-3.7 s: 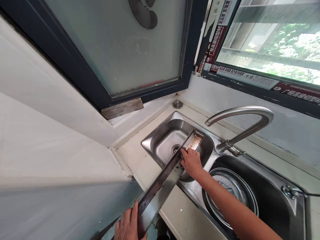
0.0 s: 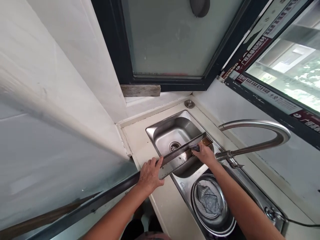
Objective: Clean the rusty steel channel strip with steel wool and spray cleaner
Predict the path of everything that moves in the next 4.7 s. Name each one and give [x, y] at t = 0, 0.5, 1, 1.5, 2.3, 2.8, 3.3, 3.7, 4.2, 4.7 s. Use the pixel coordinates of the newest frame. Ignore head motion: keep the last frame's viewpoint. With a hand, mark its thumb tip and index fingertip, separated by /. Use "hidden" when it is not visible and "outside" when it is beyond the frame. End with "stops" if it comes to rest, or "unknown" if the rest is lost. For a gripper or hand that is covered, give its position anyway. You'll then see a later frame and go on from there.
long steel channel strip: [140, 179] [134, 183] [136, 189] [135, 200] [135, 198] stops
steel wool scrubber: [195, 148] [199, 147] [203, 141] [192, 142] [195, 142] [195, 146] [204, 142] [205, 141] [199, 144] [203, 140]
left hand: [160, 179]/[162, 158] [161, 181]/[163, 158] [157, 188]/[159, 161] [159, 192]/[159, 165] [158, 193]/[161, 165] [159, 191]/[160, 165] [158, 192]/[160, 164] [158, 191]/[160, 164] [160, 193]/[161, 164] [160, 195]/[161, 164]
right hand: [196, 149]/[198, 146] [195, 151]/[198, 149] [201, 142]/[203, 140] [194, 145]/[194, 141] [194, 145]/[194, 140] [196, 149]/[197, 145] [199, 145]/[202, 145] [200, 145]/[205, 143] [198, 147]/[201, 145] [198, 144]/[202, 142]

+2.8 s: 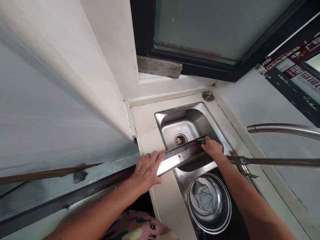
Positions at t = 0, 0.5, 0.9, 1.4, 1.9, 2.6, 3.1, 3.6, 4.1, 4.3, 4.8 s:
steel wool scrubber: [202, 141] [215, 140] [217, 139] [209, 141] [214, 138] [214, 141] [211, 151] [213, 138] [210, 140] [204, 141] [216, 139]
right hand: [203, 145]/[205, 141] [209, 141]/[212, 142] [211, 141]/[215, 141] [207, 144]/[211, 142] [208, 140]/[212, 139] [209, 140]/[211, 143] [213, 150]/[212, 149] [212, 141]/[214, 137] [206, 141]/[208, 139] [206, 142]/[208, 140] [212, 139]/[214, 137]

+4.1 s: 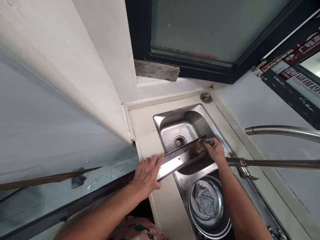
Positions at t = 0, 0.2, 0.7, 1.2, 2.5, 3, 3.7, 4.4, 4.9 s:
long steel channel strip: [132, 181] [131, 181] [133, 182] [128, 185] [126, 187] stops
steel wool scrubber: [210, 142] [203, 144] [215, 141] [217, 133] [221, 134] [214, 142] [206, 141] [214, 138] [214, 140]
left hand: [156, 184]/[162, 156] [156, 184]/[162, 156] [155, 186]/[162, 157] [151, 189]/[158, 158] stops
right hand: [205, 144]/[207, 142] [205, 145]/[207, 142] [211, 141]/[213, 140] [215, 134]/[218, 132] [217, 135]/[221, 135] [214, 140]/[216, 142] [203, 144]/[204, 141] [210, 138]/[214, 136] [208, 141]/[212, 141]

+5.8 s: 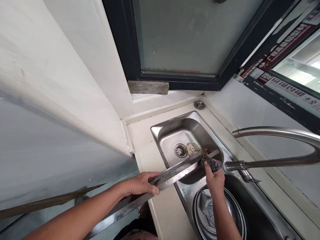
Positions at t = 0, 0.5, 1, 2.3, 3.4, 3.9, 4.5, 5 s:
long steel channel strip: [149, 188] [150, 190] [149, 186] [149, 186] [161, 173] [166, 170] [169, 170] [169, 169]
steel wool scrubber: [210, 163] [208, 166] [206, 171] [197, 163] [194, 156] stops
left hand: [158, 194]/[163, 175] [153, 207]/[158, 174] [140, 201]/[151, 171] [141, 198]/[148, 171] [156, 187]/[159, 162] [162, 183]/[165, 158] [167, 181]/[167, 156] [168, 183]/[166, 156]
right hand: [206, 162]/[209, 161] [205, 166]/[209, 166] [209, 171]/[206, 168] [194, 166]/[197, 157] [257, 178]/[261, 179] unknown

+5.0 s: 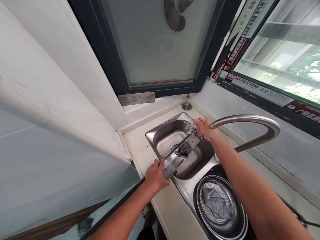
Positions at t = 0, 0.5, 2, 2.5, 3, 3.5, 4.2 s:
long steel channel strip: [166, 169] [165, 169] [162, 171] [162, 172] [163, 170] [161, 175] [164, 174]
steel wool scrubber: [185, 149] [180, 148] [194, 137] [190, 143] [202, 157] [208, 160] [181, 157]
left hand: [167, 182]/[163, 158] [166, 181]/[162, 159] [161, 186]/[160, 161] [163, 184]/[161, 160] [163, 183]/[161, 159] [164, 182]/[167, 167] [160, 185]/[161, 161]
right hand: [194, 118]/[195, 125] [183, 153]/[180, 147] [192, 138]/[195, 139] [193, 134]/[195, 137] [202, 152]/[202, 154] [208, 156]/[207, 158] [181, 160]/[184, 152]

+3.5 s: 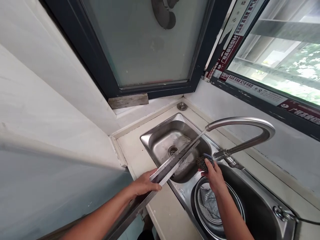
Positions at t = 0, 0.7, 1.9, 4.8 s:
long steel channel strip: [157, 181] [160, 179] [157, 173] [119, 217]
steel wool scrubber: [205, 163] [177, 160] [172, 156] [189, 153]
left hand: [160, 189]/[163, 172] [157, 191]/[158, 165] [159, 181]/[155, 161] outside/[69, 239]
right hand: [205, 159]/[204, 160] [178, 164]/[180, 155] [231, 178]/[231, 168] [186, 154]/[187, 149]

